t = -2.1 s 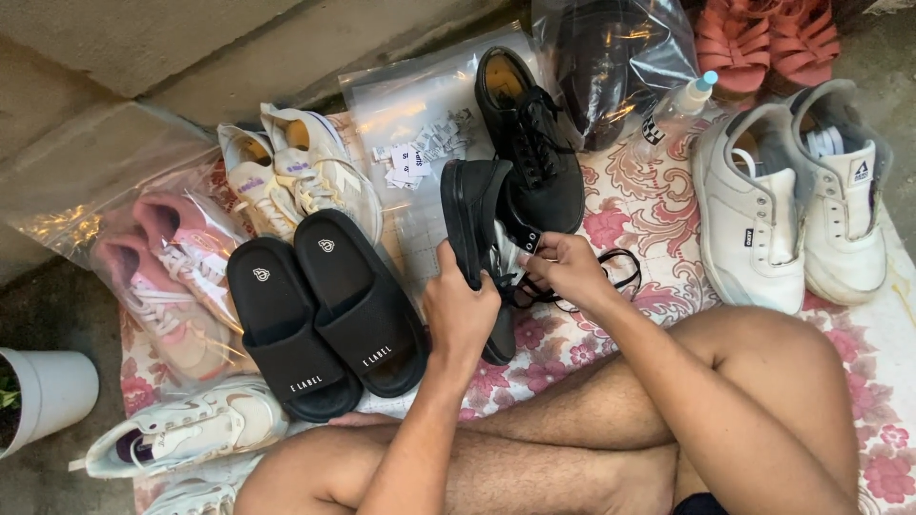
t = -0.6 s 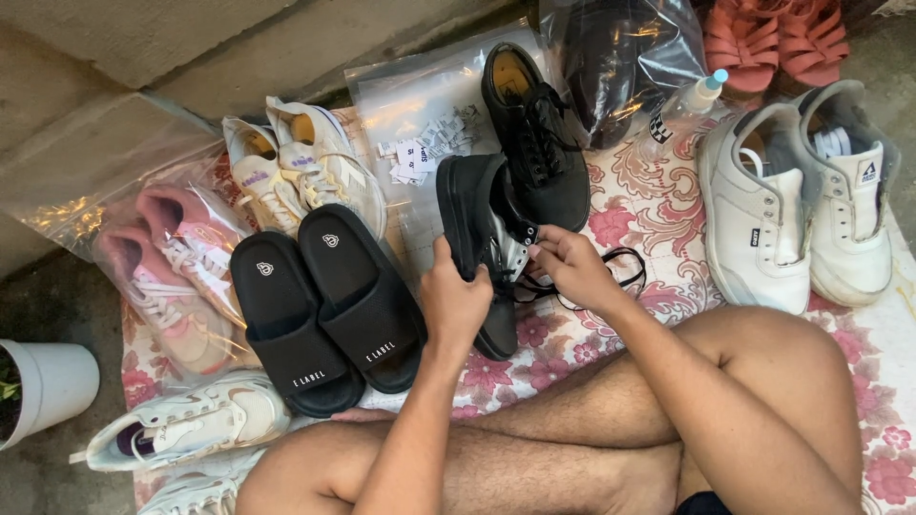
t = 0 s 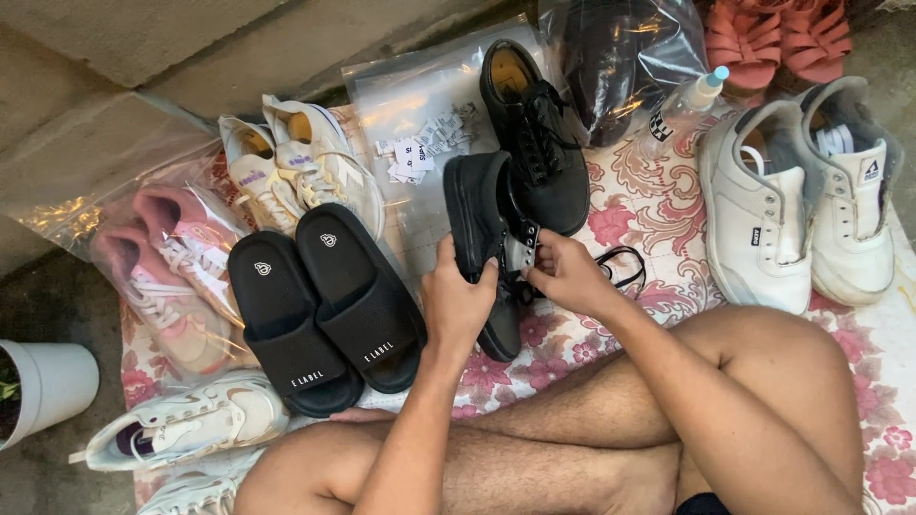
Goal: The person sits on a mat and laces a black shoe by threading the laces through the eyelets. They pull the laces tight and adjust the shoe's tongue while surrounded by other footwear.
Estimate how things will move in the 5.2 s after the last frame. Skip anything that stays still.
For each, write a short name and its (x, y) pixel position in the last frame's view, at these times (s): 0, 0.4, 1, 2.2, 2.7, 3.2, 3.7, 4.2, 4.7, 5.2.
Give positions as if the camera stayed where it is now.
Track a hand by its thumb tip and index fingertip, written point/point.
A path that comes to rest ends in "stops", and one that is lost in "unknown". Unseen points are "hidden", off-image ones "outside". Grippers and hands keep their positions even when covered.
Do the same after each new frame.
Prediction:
black low-top sneaker: (487, 248) (490, 249) (508, 271) (517, 256) (493, 274) (498, 269) (509, 261) (513, 263) stops
black shoelace: (613, 267) (613, 267) (613, 267) (613, 267) (613, 267) (613, 267) (613, 267) (613, 267) (529, 323) (523, 312)
left hand: (492, 262)/(458, 234) (487, 256)/(459, 233) (500, 262)/(496, 237) (499, 238)/(479, 220) (448, 246)/(462, 224) (459, 275)/(472, 250) (457, 261)/(455, 246) (494, 267)/(462, 237) (502, 295)/(499, 282) (495, 292)/(494, 290)
right hand: (524, 275)/(518, 250) (530, 268)/(528, 236) (523, 262)/(517, 235) (516, 274)/(528, 226) (504, 347)/(496, 234) (506, 326)/(497, 247) (524, 253)/(515, 236) (526, 249)/(515, 229) (535, 256)/(527, 244) (537, 301)/(550, 299)

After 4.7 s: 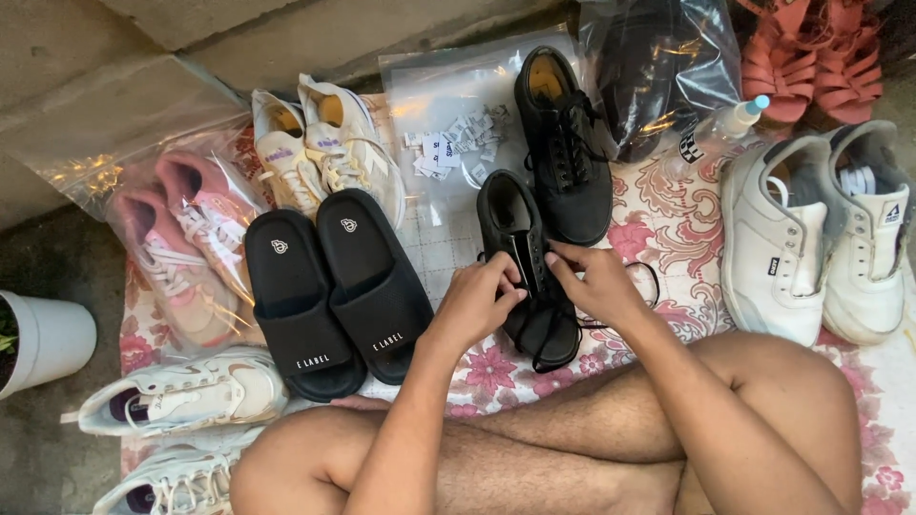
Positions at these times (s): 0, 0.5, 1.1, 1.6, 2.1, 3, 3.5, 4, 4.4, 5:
black low-top sneaker: (525, 269) (526, 267) (540, 236) (540, 236) (540, 236) (540, 236) (540, 236) (543, 247) (542, 252) (539, 254)
black shoelace: (558, 326) (551, 315) (586, 309) (591, 302) (604, 331) (587, 318) (595, 316) (569, 325) (562, 329) (553, 332)
left hand: (517, 298)/(515, 285) (510, 295)/(509, 293) (530, 308)/(524, 306) (517, 289)/(516, 292) (523, 360)/(523, 376) (494, 343)/(484, 353) (538, 296)/(529, 292) (539, 299)/(533, 298) (531, 302)/(524, 303) (525, 299)/(521, 298)
right hand: (552, 263)/(545, 251) (550, 308)/(562, 308) (603, 363)/(572, 329) (644, 282)/(620, 255) (652, 261)/(634, 251) (659, 253)/(655, 259) (648, 264)/(642, 259) (583, 298)/(584, 285) (581, 294)/(585, 291) (565, 308)/(574, 302)

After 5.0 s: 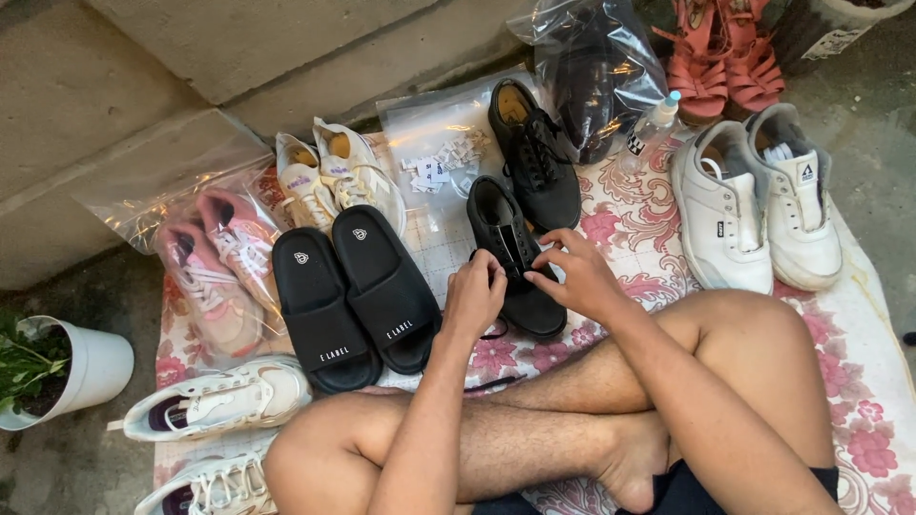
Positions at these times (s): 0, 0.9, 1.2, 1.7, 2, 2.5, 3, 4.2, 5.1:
black shoelace: (518, 280) (521, 280) (521, 281) (521, 281) (520, 281) (517, 284) (490, 304) (490, 300) (522, 276)
left hand: (499, 273)/(496, 274) (511, 276)/(505, 279) (511, 272)/(504, 275) (512, 279)/(505, 280) (508, 270)/(501, 274) (504, 273)/(500, 279) (465, 263)/(465, 275) (478, 266)/(476, 253) (515, 276)/(513, 274)
right hand: (532, 276)/(538, 270) (536, 264)/(548, 269) (537, 261)/(548, 268) (533, 266)/(553, 277) (537, 261)/(559, 281) (539, 256)/(563, 279) (538, 255)/(561, 278) (538, 256)/(560, 278) (547, 245)/(554, 260)

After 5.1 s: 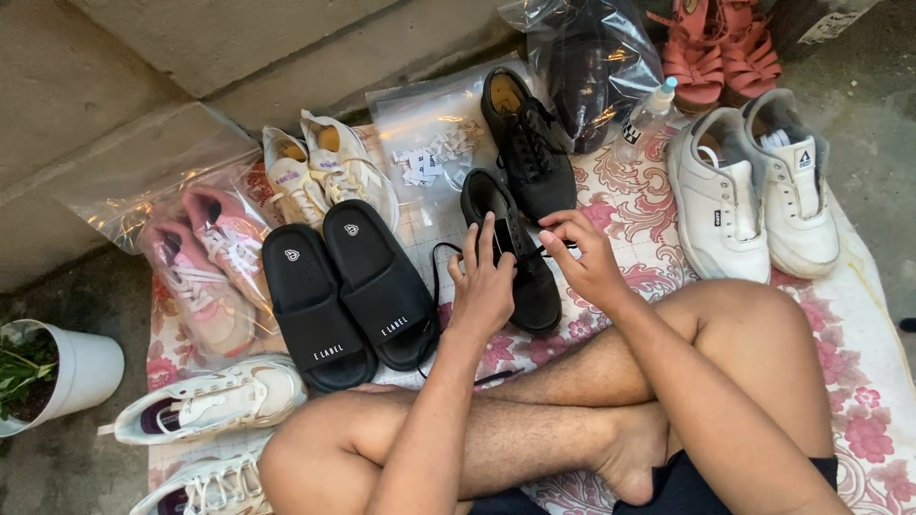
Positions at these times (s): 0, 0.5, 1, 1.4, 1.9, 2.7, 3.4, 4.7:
black shoelace: (518, 267) (524, 268) (520, 268) (523, 268) (546, 260) (547, 255) (503, 262) (486, 282)
left hand: (511, 268)/(508, 266) (514, 266)/(510, 265) (514, 270)/(513, 267) (513, 267)/(511, 266) (513, 266)/(513, 267) (512, 258)/(510, 256) (476, 271)/(475, 274) (448, 289)/(439, 280)
right hand: (543, 236)/(550, 251) (543, 239)/(553, 261) (525, 271)/(525, 262) (531, 279)/(539, 276) (582, 252)/(590, 256) (580, 244)/(594, 247) (554, 245)/(565, 249) (552, 222)/(554, 246)

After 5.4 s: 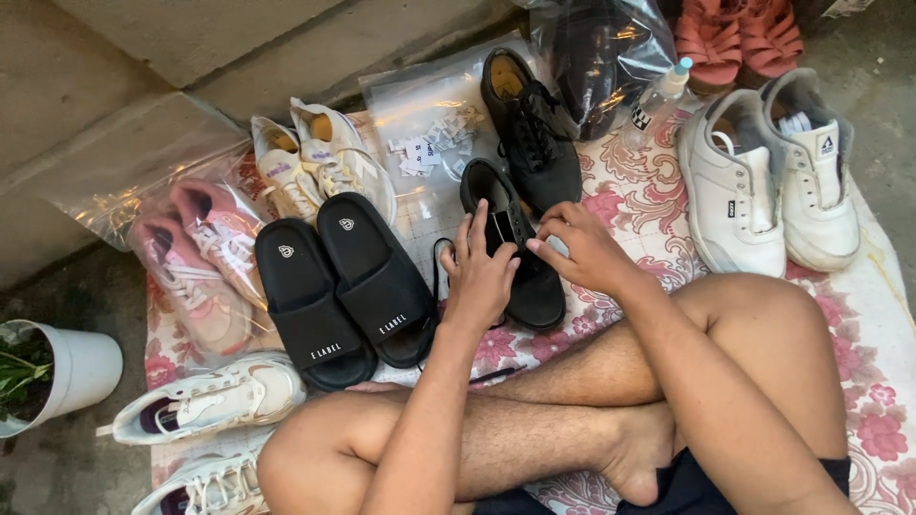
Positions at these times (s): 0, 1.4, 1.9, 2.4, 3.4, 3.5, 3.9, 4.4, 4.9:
black shoelace: (520, 257) (511, 260) (503, 264) (503, 260) (455, 274) (454, 274) (512, 254) (508, 256) (491, 274)
left hand: (515, 257)/(510, 249) (490, 258)/(486, 264) (475, 266)/(469, 275) (477, 273)/(471, 274) (518, 246)/(518, 237) (517, 247)/(516, 244) (503, 254)/(501, 261) (490, 248)/(489, 251) (492, 248)/(488, 259)
right hand: (536, 246)/(545, 242) (540, 247)/(536, 241) (546, 249)/(537, 244) (546, 242)/(533, 238) (545, 245)/(514, 232) (544, 247)/(512, 233) (545, 246)/(516, 230) (533, 242)/(515, 211) (526, 244)/(525, 192)

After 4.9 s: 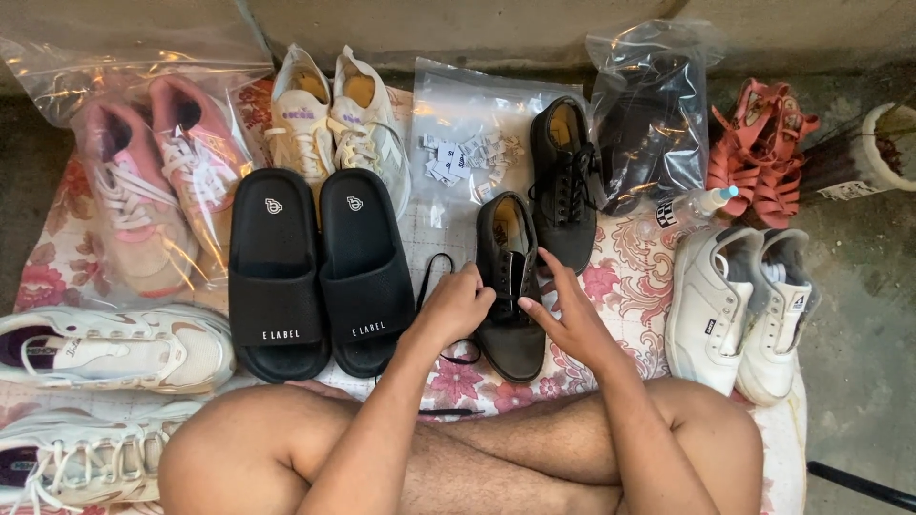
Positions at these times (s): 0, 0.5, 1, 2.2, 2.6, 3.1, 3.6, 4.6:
black shoelace: (472, 315) (471, 313) (438, 292) (431, 294) stops
left hand: (484, 289)/(476, 298) (479, 286)/(472, 297) (500, 280)/(489, 242) (501, 327)/(505, 303) (503, 329)/(503, 306) (509, 322)/(502, 306) (507, 312)/(507, 310) (502, 306)/(510, 308)
right hand: (524, 301)/(541, 249) (530, 299)/(541, 255) (529, 285)/(543, 245) (524, 291)/(536, 238) (514, 342)/(535, 244) (512, 333)/(536, 242) (524, 315)/(536, 243) (523, 327)/(534, 245)

